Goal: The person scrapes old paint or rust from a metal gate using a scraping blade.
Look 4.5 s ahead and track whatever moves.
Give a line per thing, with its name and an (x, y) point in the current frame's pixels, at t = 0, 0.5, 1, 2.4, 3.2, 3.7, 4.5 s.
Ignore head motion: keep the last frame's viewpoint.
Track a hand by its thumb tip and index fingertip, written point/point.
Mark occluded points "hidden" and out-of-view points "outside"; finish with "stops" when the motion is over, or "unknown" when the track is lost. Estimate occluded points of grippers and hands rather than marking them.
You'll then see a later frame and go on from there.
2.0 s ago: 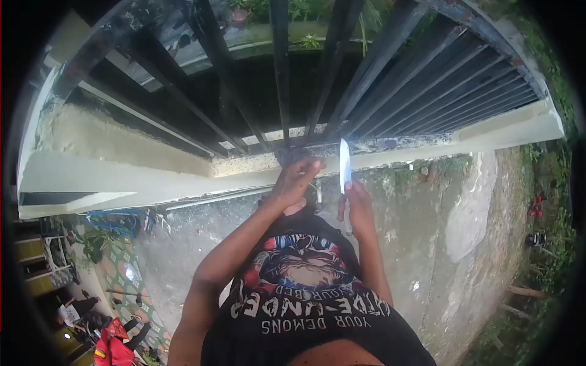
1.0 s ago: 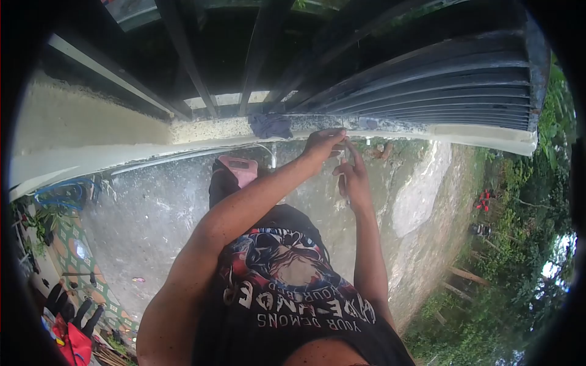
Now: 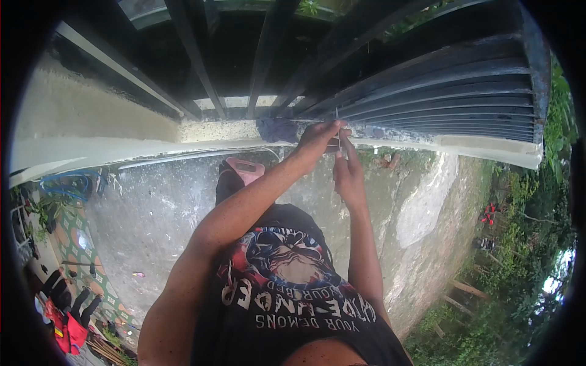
steel knife: (340, 141) (334, 141) (335, 132) (322, 145) (322, 137) (319, 134) (313, 137)
left hand: (338, 121)/(344, 124) (329, 126)/(334, 127) (331, 121)/(335, 131) (322, 131)/(321, 127) (323, 126)/(321, 121) (323, 123)/(320, 120) (315, 127)/(317, 125)
right hand: (339, 153)/(344, 133) (339, 151)/(336, 133) (335, 146)/(336, 126) (321, 152)/(323, 137) (319, 145)/(325, 131) (317, 143)/(322, 129) (314, 145)/(321, 131)

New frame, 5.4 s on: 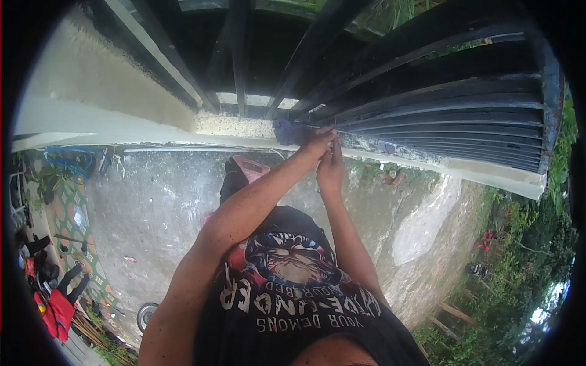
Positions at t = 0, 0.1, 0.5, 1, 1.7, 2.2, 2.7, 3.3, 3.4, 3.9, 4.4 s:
right hand: (332, 148)/(338, 135) (328, 148)/(334, 137) (333, 152)/(341, 136) (332, 151)/(338, 137) (321, 148)/(327, 136) (322, 149)/(327, 136) (327, 145)/(332, 131) (320, 147)/(325, 138) (320, 146)/(329, 134) (327, 155)/(335, 140) (323, 154)/(331, 140)

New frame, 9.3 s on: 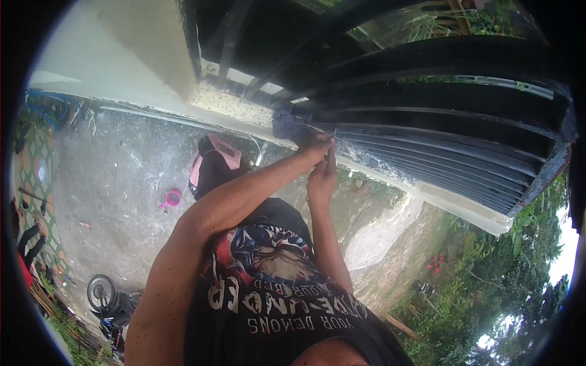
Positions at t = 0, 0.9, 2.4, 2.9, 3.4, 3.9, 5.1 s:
steel knife: (330, 148) (343, 154) (327, 151) (330, 156) (339, 154) (329, 145) (338, 143)
left hand: (333, 139)/(332, 135) (348, 144)/(345, 139) (331, 139)/(328, 136) (332, 146)/(332, 141) (341, 143)/(339, 138) (333, 130)/(336, 136) (340, 133)/(340, 134)
right hand: (324, 159)/(331, 145) (333, 166)/(345, 150) (321, 162)/(329, 149) (328, 167)/(338, 150) (331, 166)/(341, 151) (321, 149)/(325, 142) (338, 150)/(347, 137)

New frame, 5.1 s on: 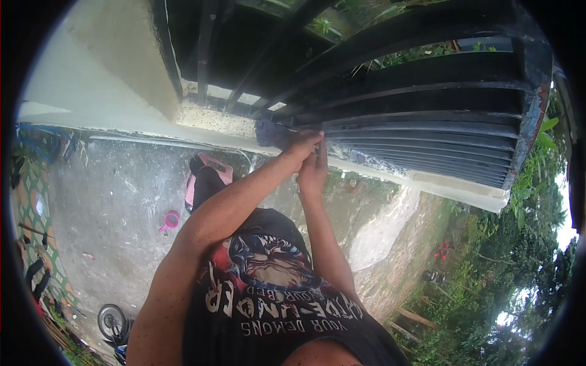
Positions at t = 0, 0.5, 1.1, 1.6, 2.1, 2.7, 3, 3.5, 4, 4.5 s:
steel knife: (320, 143) (323, 153) (322, 154) (309, 155) (310, 152) (352, 155) (354, 156) (350, 153) (349, 152) (342, 150)
left hand: (321, 133)/(321, 134) (327, 144)/(326, 138) (324, 142)/(323, 135) (313, 143)/(313, 137) (314, 143)/(312, 138) (359, 148)/(354, 136) (362, 149)/(357, 137) (358, 148)/(351, 135) (355, 143)/(349, 131) (348, 142)/(343, 131)
right hand: (319, 148)/(327, 135) (317, 164)/(325, 151) (310, 160)/(318, 146) (305, 161)/(308, 151) (305, 162)/(311, 152) (338, 169)/(354, 148) (343, 169)/(356, 151) (341, 167)/(359, 148) (337, 166)/(348, 147) (334, 163)/(342, 145)

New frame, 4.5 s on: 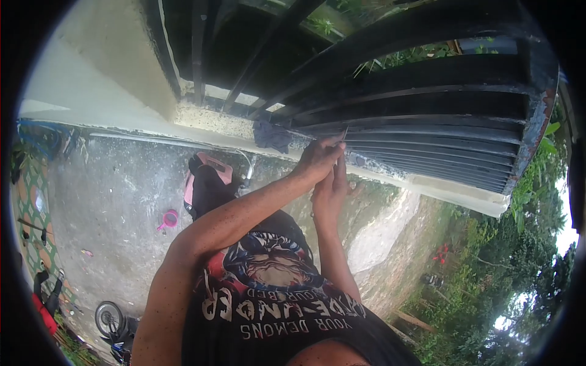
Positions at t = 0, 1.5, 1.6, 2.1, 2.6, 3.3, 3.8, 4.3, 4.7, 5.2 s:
steel knife: (340, 153) (373, 159) (362, 159) (352, 176) (366, 169) (362, 164) (371, 161) (361, 163) (357, 158) (336, 158)
left hand: (346, 145)/(341, 133) (375, 152)/(369, 136) (366, 151)/(359, 135) (360, 168)/(351, 154) (376, 158)/(368, 140) (369, 153)/(363, 141) (377, 153)/(372, 139) (370, 151)/(367, 140) (368, 149)/(365, 139) (344, 147)/(340, 140)
right hand: (331, 166)/(340, 148) (367, 174)/(373, 155) (358, 173)/(365, 154) (346, 191)/(356, 172) (358, 184)/(370, 162) (355, 175)/(366, 154) (363, 178)/(380, 155) (353, 179)/(372, 158) (345, 174)/(362, 156) (331, 173)/(344, 156)

